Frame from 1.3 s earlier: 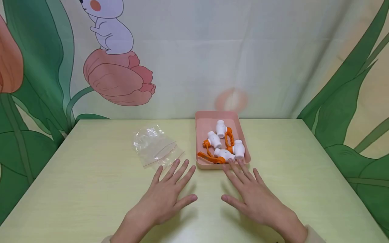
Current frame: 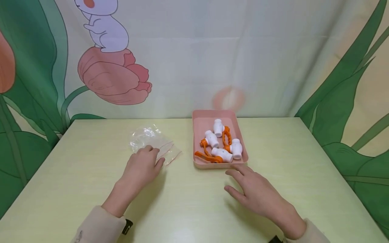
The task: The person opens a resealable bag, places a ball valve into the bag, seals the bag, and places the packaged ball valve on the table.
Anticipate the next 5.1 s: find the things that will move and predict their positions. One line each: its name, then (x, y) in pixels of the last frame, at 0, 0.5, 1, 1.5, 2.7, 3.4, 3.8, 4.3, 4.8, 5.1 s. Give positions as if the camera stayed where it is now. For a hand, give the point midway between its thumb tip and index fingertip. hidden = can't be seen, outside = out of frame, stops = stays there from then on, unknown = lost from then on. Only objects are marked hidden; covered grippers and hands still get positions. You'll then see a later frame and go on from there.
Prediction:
clear resealable plastic bag: (154, 145) (154, 145) (154, 145) (157, 144) (160, 147) (172, 148) (185, 151) (197, 155) (201, 159) (202, 160)
left hand: (160, 154) (156, 151) (155, 149) (156, 151) (159, 148) (172, 150) (181, 154) (190, 162) (198, 168) (200, 170)
right hand: (218, 174) (218, 174) (218, 173) (217, 173) (214, 172) (207, 172) (200, 168) (198, 162) (201, 163) (201, 164)

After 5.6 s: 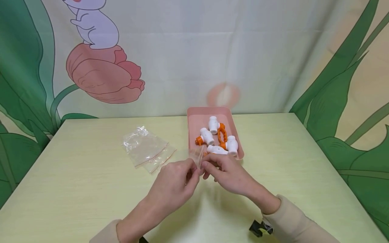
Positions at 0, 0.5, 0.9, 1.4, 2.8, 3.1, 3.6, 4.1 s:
clear resealable plastic bag: (194, 159) (197, 162) (198, 172) (198, 172) stops
left hand: (192, 169) (196, 173) (199, 165) (200, 164) (195, 161) stops

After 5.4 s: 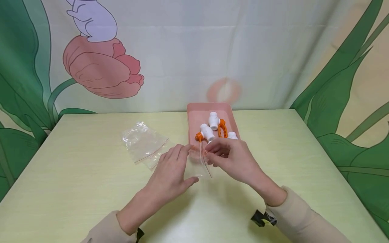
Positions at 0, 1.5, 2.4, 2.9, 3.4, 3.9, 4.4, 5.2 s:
white ball valve with orange handle: (214, 146) (214, 146) (214, 147) (215, 143) (214, 140) (217, 139) (217, 138) (224, 128)
right hand: (201, 151) (209, 144) (209, 145) (212, 142) (212, 138) (213, 136) (214, 134) (223, 124)

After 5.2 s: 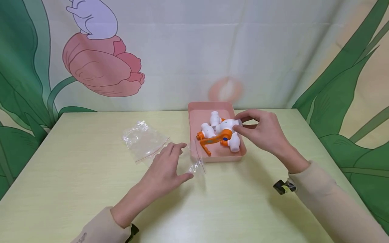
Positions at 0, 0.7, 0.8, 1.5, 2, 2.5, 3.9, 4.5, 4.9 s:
white ball valve with orange handle: (227, 128) (224, 132) (223, 133) (212, 140) (208, 143) (204, 147) (203, 150) stops
left hand: (186, 156) (186, 154) (187, 154) (190, 154) (190, 154) (193, 154) (198, 155) stops
right hand: (225, 124) (224, 128) (222, 129) (212, 136) (207, 141) (204, 144) (201, 145) (199, 147) (198, 148)

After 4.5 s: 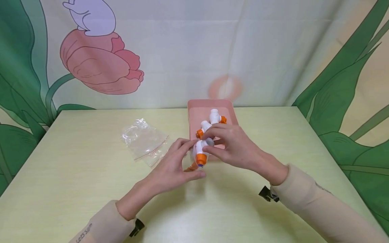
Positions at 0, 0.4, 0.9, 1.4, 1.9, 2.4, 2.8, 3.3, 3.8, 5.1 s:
clear resealable plastic bag: (193, 157) (194, 156) (194, 155) (195, 155) (195, 156) (195, 156) (196, 155) (196, 154) (199, 154) (203, 150)
left hand: (197, 153) (199, 153) (200, 151) (200, 150) (193, 148) (194, 148) (192, 143) (186, 139) (184, 137) (188, 136)
right hand: (199, 145) (197, 147) (197, 145) (199, 148) (199, 146) (200, 145) (211, 140) (207, 138) (207, 134) (210, 134)

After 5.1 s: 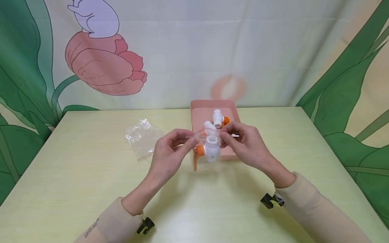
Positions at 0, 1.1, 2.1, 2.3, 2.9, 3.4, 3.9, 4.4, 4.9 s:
clear resealable plastic bag: (206, 151) (204, 154) (206, 156) (205, 156) (204, 157) (204, 158) (205, 158) (203, 158) (204, 161)
white ball valve with orange handle: (210, 150) (209, 154) (211, 157) (211, 156) (209, 158) (209, 159) (210, 159) (207, 160) (207, 164)
left hand: (191, 137) (194, 141) (198, 143) (198, 143) (198, 146) (197, 144) (201, 146) (200, 147) (199, 149)
right hand: (213, 135) (209, 140) (210, 143) (209, 143) (204, 145) (203, 146) (204, 147) (203, 149) (202, 150)

